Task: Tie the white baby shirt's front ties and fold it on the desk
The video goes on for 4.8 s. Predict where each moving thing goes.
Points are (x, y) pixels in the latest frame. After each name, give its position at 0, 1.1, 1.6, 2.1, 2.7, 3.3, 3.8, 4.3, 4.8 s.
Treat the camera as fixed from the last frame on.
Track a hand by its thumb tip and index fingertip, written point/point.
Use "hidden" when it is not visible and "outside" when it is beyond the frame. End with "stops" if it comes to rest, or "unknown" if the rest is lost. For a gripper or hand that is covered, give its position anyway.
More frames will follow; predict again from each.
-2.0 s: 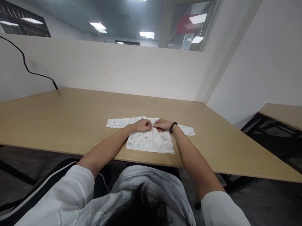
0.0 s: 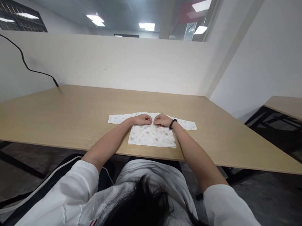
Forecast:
left hand: (151, 125)/(149, 125) (150, 125)/(152, 124) (150, 126)/(150, 126) (154, 134)/(152, 133) (153, 132)/(150, 131) (152, 132)/(150, 132) (152, 132)/(151, 131) (153, 129)/(150, 130) (152, 132)/(151, 131)
right hand: (154, 126)/(155, 125) (148, 125)/(157, 125) (152, 131)/(157, 130) (158, 132)/(159, 132) (153, 129)/(155, 131) (155, 132)/(155, 131) stops

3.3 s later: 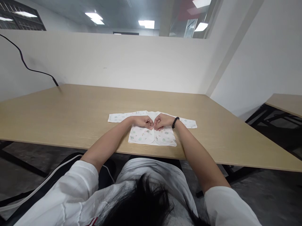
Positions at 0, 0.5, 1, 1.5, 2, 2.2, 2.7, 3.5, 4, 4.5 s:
left hand: (153, 131)/(150, 130) (153, 130)/(151, 130) (154, 128)/(150, 129) (152, 131)/(151, 130) (152, 130)/(150, 129) (151, 130)/(151, 129) (152, 129)/(150, 128) (150, 130)/(149, 129) (152, 130)/(150, 128) (154, 124)/(156, 121)
right hand: (155, 131)/(155, 129) (154, 131)/(154, 130) (154, 129)/(155, 128) (155, 131)/(155, 129) (154, 131)/(155, 130) (153, 131)/(155, 130) (153, 131)/(155, 130) (155, 130)/(155, 130) (154, 131)/(156, 130) (151, 139)/(157, 137)

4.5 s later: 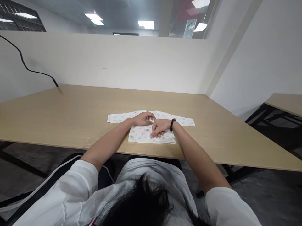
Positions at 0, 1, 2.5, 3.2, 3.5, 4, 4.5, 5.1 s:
white patterned baby shirt: (151, 127) (151, 127) (152, 127) (153, 100) (153, 118) (153, 120) (153, 124) (154, 125)
left hand: (153, 124)/(155, 121) (153, 128)/(157, 118) (135, 115)/(139, 113) (125, 98)/(130, 98) (130, 114)/(127, 117) (131, 120)/(131, 118) (130, 124)/(130, 123) (121, 119)/(125, 120)
right hand: (150, 139)/(157, 137) (150, 140)/(149, 138) (170, 116)/(168, 113) (176, 108)/(172, 101) (171, 112)/(176, 119) (179, 125)/(177, 121) (179, 124)/(181, 123) (184, 120)/(185, 117)

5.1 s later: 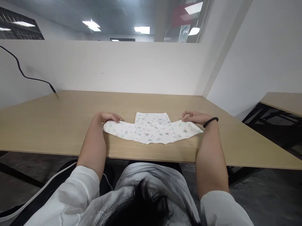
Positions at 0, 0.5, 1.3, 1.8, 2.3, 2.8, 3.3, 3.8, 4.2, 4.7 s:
white patterned baby shirt: (152, 128) (152, 128) (153, 128) (153, 128) (152, 129) (155, 147) (156, 125) (154, 128) stops
left hand: (120, 124)/(123, 124) (127, 117)/(133, 116) (137, 128)/(149, 122) (139, 131)/(143, 123) (144, 159)/(145, 136) (134, 155)/(141, 157) (144, 119)/(143, 121) (140, 121)/(137, 120) (136, 120)/(135, 116) (148, 133)/(151, 126)
right hand: (182, 122)/(183, 119) (163, 118)/(163, 117) (155, 127)/(155, 122) (157, 126)/(155, 120) (163, 149)/(163, 134) (180, 160)/(176, 159) (170, 121)/(168, 121) (170, 121)/(171, 125) (174, 119)/(172, 123) (168, 125)/(166, 122)

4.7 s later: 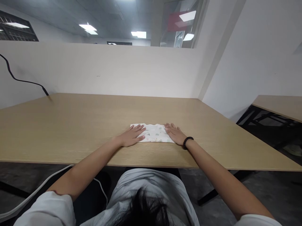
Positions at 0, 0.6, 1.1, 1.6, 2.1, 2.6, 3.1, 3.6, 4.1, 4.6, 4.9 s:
left hand: (145, 138)/(147, 131) (130, 141)/(126, 146) (130, 141)/(126, 144) (128, 139)/(126, 141) (130, 140)/(129, 142) (128, 141)/(128, 144) (149, 134)/(145, 126) (147, 134)/(143, 126) (135, 127)/(132, 128) (137, 126)/(134, 121) (135, 122)/(135, 123)
right hand: (165, 129)/(163, 126) (174, 139)/(178, 143) (174, 141)/(176, 145) (174, 141)/(176, 145) (175, 141)/(176, 146) (176, 143)/(179, 147) (155, 130)/(159, 119) (153, 134)/(162, 127) (168, 131)/(170, 131) (169, 131)/(171, 128) (169, 133)/(169, 125)

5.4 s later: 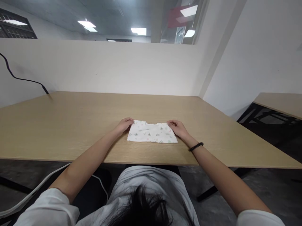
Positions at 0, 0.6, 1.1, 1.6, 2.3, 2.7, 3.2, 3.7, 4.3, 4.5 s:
left hand: (136, 123)/(134, 123) (134, 125)/(133, 125) (134, 124)/(134, 123) (134, 126)/(134, 124) (144, 133)/(146, 125) (136, 126)/(134, 126) (136, 123)/(136, 122) (136, 124)/(137, 122) (136, 128)/(140, 124) (135, 127)/(139, 124)
right hand: (168, 124)/(167, 124) (170, 124)/(172, 123) (174, 124)/(171, 125) (172, 125)/(171, 127) (160, 131)/(161, 124) (172, 126)/(170, 126) (173, 126)/(170, 125) (172, 127)/(170, 125) (177, 130)/(170, 126) (177, 130)/(171, 127)

